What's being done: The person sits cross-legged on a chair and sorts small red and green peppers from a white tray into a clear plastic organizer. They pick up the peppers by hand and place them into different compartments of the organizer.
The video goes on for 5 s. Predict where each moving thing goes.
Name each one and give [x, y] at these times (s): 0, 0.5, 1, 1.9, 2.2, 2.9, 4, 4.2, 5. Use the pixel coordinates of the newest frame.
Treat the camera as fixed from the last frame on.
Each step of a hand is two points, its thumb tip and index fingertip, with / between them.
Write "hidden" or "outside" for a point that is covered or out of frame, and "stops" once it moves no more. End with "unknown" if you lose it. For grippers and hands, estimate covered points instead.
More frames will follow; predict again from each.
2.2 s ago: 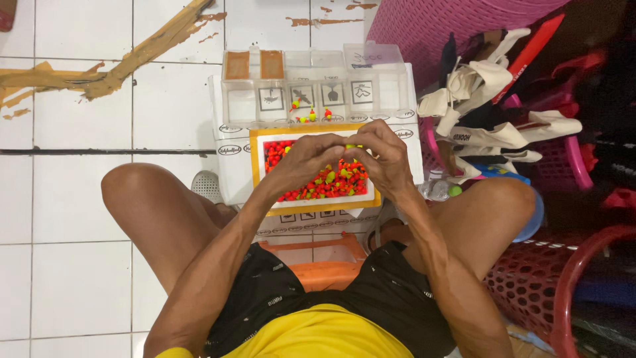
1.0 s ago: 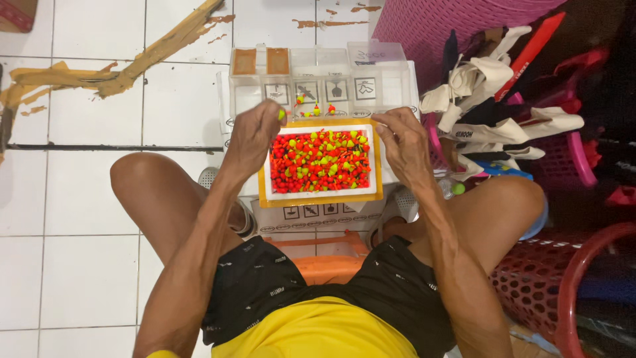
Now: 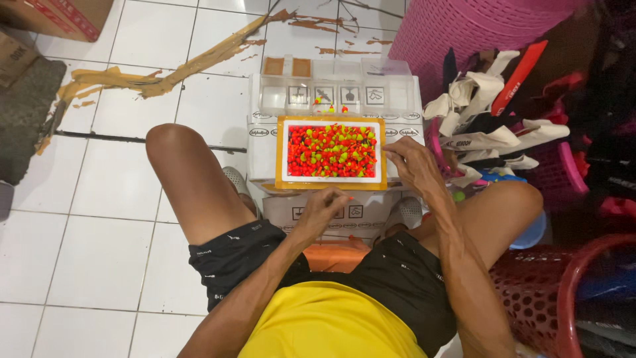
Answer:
small green pepper: [341, 163] [331, 112] [319, 100] hidden hidden [331, 100] stops
left hand: [349, 199]/[348, 202] [331, 115]/[325, 121] [327, 99]/[325, 96] [329, 97]/[335, 89] [333, 99]/[340, 97] [347, 135]/[352, 126] [332, 124]/[338, 123] [330, 122]/[337, 122] [340, 125]/[349, 131]
right hand: [388, 153]/[382, 151] [384, 158]/[379, 154] [378, 154]/[373, 150] [366, 156]/[363, 148] [347, 160]/[348, 152] [355, 146]/[354, 138] [341, 173]/[333, 173] [341, 173]/[335, 175] [362, 135]/[359, 129]

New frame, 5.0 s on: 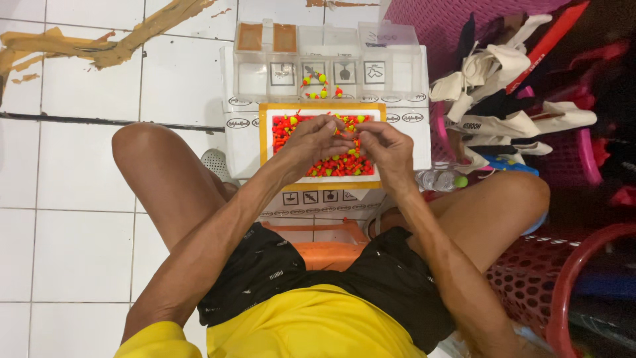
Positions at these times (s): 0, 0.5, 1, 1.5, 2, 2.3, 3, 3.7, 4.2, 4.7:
small green pepper: hidden [337, 126] [328, 116] [322, 106] [319, 104] [320, 105] [323, 107] [326, 102] [328, 98] [304, 77]
small red pepper: hidden hidden [405, 74] hidden hidden hidden [381, 68] stops
small red pepper: hidden [348, 133] [343, 122] [335, 114] [334, 112] [335, 113] [342, 112] [383, 77] [410, 67] hidden
left hand: [335, 122]/[345, 126] [338, 121]/[349, 119] [340, 122]/[341, 110] [332, 109]/[334, 100] [329, 105]/[333, 99] [331, 108]/[332, 99] [339, 109]/[335, 99] [331, 97]/[332, 94] [323, 91]/[339, 89] [301, 74]/[310, 73]
right hand: [361, 133]/[357, 124] [360, 123]/[363, 115] [410, 67]/[399, 78] [407, 57]/[402, 73] [396, 56]/[391, 75] [392, 62]/[392, 70] [334, 120]/[337, 108] [377, 79]/[378, 79] [407, 66]/[407, 66] [406, 64]/[406, 71]

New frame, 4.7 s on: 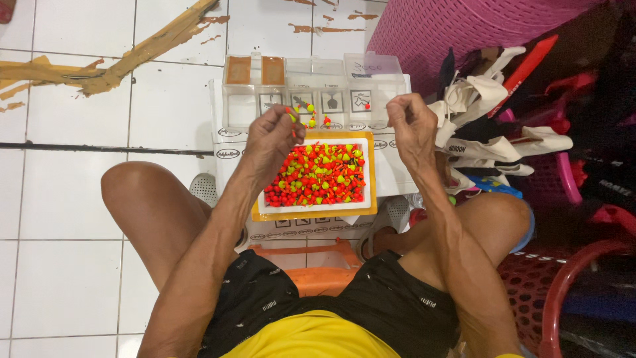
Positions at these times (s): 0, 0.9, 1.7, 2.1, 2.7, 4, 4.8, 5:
small green pepper: [292, 116] [275, 107] [330, 145] [348, 130] [346, 133] hidden hidden hidden
left hand: [289, 114]/[298, 112] [273, 108]/[275, 101] [326, 143]/[323, 144] [279, 109]/[291, 115] [273, 105]/[287, 112] [266, 103]/[277, 107] [295, 122]/[304, 126] [320, 149]/[332, 143]
right hand: [390, 103]/[390, 108] [376, 106]/[373, 94] [323, 148]/[323, 136] [354, 122]/[343, 142] [352, 121]/[338, 143] [341, 165]/[332, 160] [323, 165]/[319, 159] [334, 147]/[332, 142]

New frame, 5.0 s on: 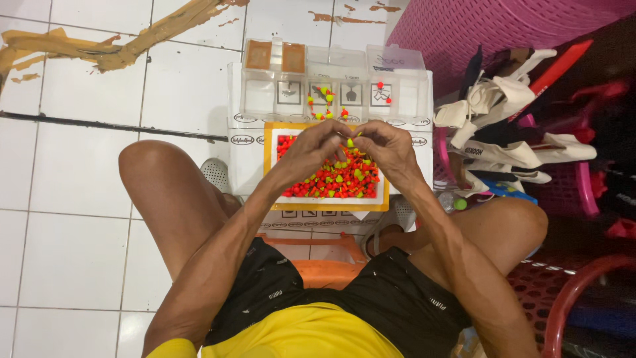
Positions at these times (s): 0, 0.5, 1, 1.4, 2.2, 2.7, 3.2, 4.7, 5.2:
small green pepper: [350, 143] [351, 142] [366, 131] [378, 122] [350, 136] [343, 127] [314, 102] hidden hidden
left hand: [337, 140]/[349, 135] [350, 145]/[349, 131] [321, 114]/[323, 108] [315, 111]/[320, 107] [355, 146]/[355, 125] [349, 134]/[346, 128] [317, 106]/[316, 97] [203, 125]/[201, 134] [173, 145]/[186, 144]
right hand: [352, 139]/[350, 134] [348, 147]/[343, 129] [376, 122]/[376, 137] [379, 121]/[374, 121] [356, 127]/[353, 152] [361, 125]/[358, 141] [361, 174]/[361, 169] [384, 146]/[367, 143] [387, 130]/[377, 146]

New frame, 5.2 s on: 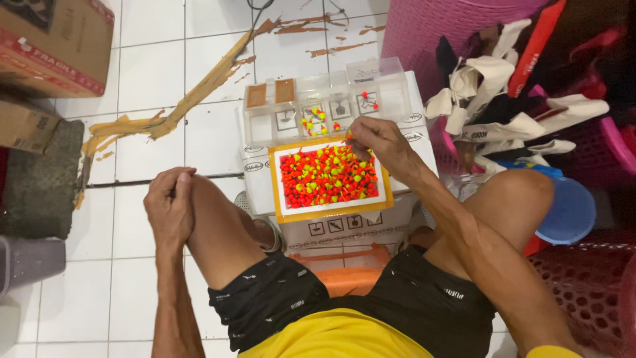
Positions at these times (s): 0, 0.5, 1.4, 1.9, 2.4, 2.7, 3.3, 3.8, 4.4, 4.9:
small green pepper: [349, 136] [335, 132] hidden hidden hidden hidden hidden hidden hidden hidden
small green pepper: hidden hidden hidden hidden hidden hidden [333, 164] [336, 137] hidden hidden
right hand: [352, 126]/[348, 143] [333, 139]/[334, 132] [326, 135]/[324, 135] [339, 162]/[340, 163] [336, 173]/[338, 169] [338, 176]/[339, 170] [335, 168]/[335, 162] [339, 138]/[332, 134] [339, 125]/[347, 149] [338, 128]/[343, 149]

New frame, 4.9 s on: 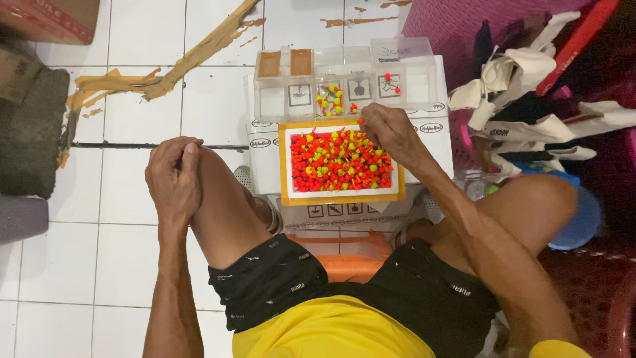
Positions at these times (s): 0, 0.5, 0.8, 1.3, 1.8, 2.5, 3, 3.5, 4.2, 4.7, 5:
small green pepper with orange tip: hidden hidden hidden [309, 137] [305, 125] [305, 123] [322, 126] [384, 75] [383, 84] [386, 83] [418, 54]
left hand: [191, 143]/[203, 145] [283, 137]/[288, 129] [308, 144]/[310, 134] [311, 143]/[312, 135] [307, 130]/[306, 122] [306, 127]/[306, 117] [321, 130]/[316, 108] [304, 124]/[311, 117] [327, 120]/[341, 121] [326, 119]/[336, 119] [338, 109]/[326, 113]
right hand: [363, 111]/[364, 135] [362, 111]/[363, 116] [365, 108]/[366, 110] [359, 114]/[360, 114] [362, 106]/[366, 110] [345, 94]/[343, 81] [320, 131]/[318, 125] [385, 81]/[379, 68] [379, 87]/[383, 95] [382, 86]/[382, 90] [410, 64]/[409, 77]

